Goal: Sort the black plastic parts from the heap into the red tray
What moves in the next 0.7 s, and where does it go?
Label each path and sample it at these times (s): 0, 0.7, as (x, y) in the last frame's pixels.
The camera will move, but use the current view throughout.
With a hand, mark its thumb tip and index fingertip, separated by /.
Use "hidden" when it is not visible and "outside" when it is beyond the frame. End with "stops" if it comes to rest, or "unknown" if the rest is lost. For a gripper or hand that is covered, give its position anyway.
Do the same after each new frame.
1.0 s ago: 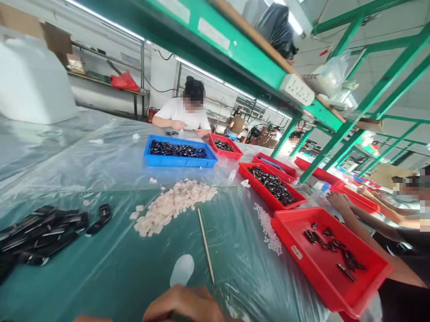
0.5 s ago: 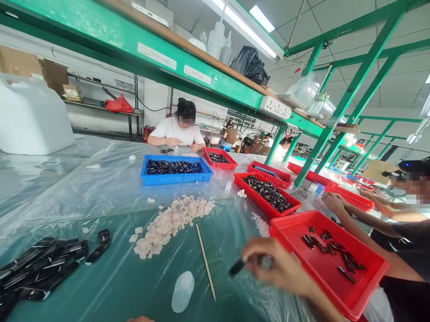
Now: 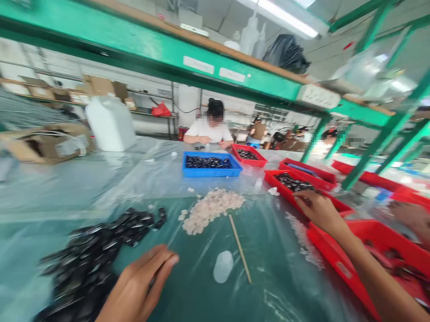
left hand: (175, 262)/(173, 274) (161, 253)/(167, 242)
right hand: (289, 197)/(291, 196) (235, 233)/(226, 238)

